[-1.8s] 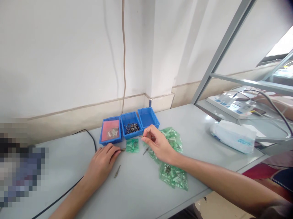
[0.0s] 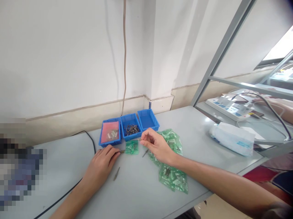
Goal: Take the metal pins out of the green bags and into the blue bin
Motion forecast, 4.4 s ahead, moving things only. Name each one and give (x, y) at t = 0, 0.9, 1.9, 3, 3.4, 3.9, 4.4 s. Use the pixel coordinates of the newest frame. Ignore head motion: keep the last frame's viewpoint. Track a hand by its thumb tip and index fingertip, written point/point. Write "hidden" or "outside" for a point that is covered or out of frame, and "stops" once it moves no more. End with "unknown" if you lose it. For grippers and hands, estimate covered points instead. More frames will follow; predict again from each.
thin metal pin: (139, 141) (141, 133) (139, 137) (138, 142) (139, 137) (143, 130) (140, 134)
right hand: (140, 140)/(143, 141) (143, 135)/(144, 140) (141, 136)/(141, 142) (139, 144)/(142, 144) (141, 141)/(144, 139) (145, 132)/(144, 136) (143, 135)/(142, 140)

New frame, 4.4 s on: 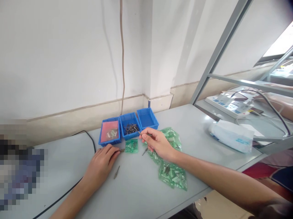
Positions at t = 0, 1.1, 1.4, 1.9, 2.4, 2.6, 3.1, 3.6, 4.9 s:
thin metal pin: (139, 133) (140, 132) (145, 132) (144, 132) (145, 130) (145, 130) (145, 134) (130, 155) (130, 158)
thin metal pin: (121, 150) (121, 150) (121, 150) (121, 150) (121, 150) (121, 151) (119, 149) (124, 156) (126, 159)
left hand: (118, 153)/(118, 152) (118, 153)/(118, 153) (118, 153)/(118, 153) (118, 153)/(118, 153) (118, 153)/(118, 153) (118, 153)/(119, 152) (115, 152)/(117, 150) (120, 159)/(123, 157) (123, 162)/(127, 160)
right hand: (142, 134)/(141, 139) (144, 134)/(142, 134) (145, 132)/(142, 135) (142, 133)/(140, 133) (143, 130)/(140, 133) (143, 130)/(140, 132) (141, 135)/(139, 136) (136, 164)/(127, 162) (135, 162)/(130, 162)

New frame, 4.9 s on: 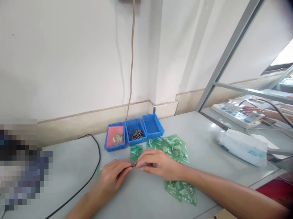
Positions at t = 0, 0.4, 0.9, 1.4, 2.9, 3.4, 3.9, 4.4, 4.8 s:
thin metal pin: (136, 165) (137, 164) (146, 147) (143, 145) (149, 144) (148, 143) stops
thin metal pin: (131, 165) (132, 163) (125, 154) (126, 157) (133, 169) (133, 167) (128, 159) (129, 160) (128, 161)
flat-ended metal pin: (121, 179) (121, 179) (121, 179) (121, 179) hidden hidden (126, 168) (127, 169) (128, 171)
left hand: (129, 169)/(132, 167) (127, 165)/(129, 164) (122, 157)/(124, 156) (124, 160)/(124, 163) (129, 170)/(128, 175) (130, 170)/(127, 174) (125, 163)/(125, 165) (123, 163)/(127, 162) (125, 163)/(125, 165)
right hand: (141, 170)/(136, 169) (142, 163)/(142, 163) (146, 149)/(144, 150) (145, 147)/(143, 145) (148, 140)/(150, 146) (148, 139)/(148, 146) (149, 138)/(148, 143) stops

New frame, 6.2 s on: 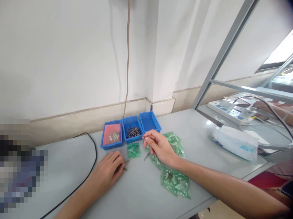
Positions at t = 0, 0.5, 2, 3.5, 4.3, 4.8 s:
right hand: (146, 137)/(144, 139) (144, 140)/(143, 138) (145, 137)/(147, 140) (145, 136)/(148, 141) (147, 134)/(149, 144) (149, 131)/(152, 145)

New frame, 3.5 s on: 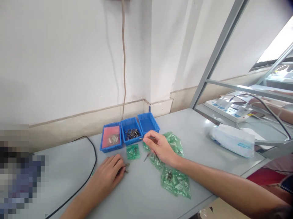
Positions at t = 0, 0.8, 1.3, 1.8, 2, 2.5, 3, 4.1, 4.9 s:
right hand: (144, 138)/(147, 143) (145, 135)/(147, 145) (147, 133)/(151, 146) (144, 137)/(147, 140) (144, 139)/(147, 140) (147, 132)/(148, 142) (144, 140)/(146, 142) (146, 135)/(148, 144) (143, 146)/(148, 147)

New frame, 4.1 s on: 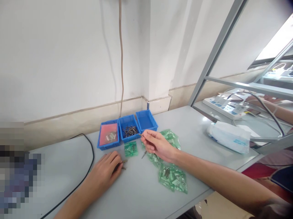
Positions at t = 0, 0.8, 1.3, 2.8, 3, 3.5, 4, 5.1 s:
thin metal pin: (140, 134) (138, 142) (144, 137) (139, 153) (139, 152) (140, 151) (141, 149) (142, 148)
right hand: (144, 132)/(146, 141) (141, 143)/(146, 145) (144, 137)/(140, 140) (142, 154)/(141, 154) (141, 154)/(141, 154) (143, 153)/(140, 154) (143, 148)/(137, 150) (142, 148)/(136, 148)

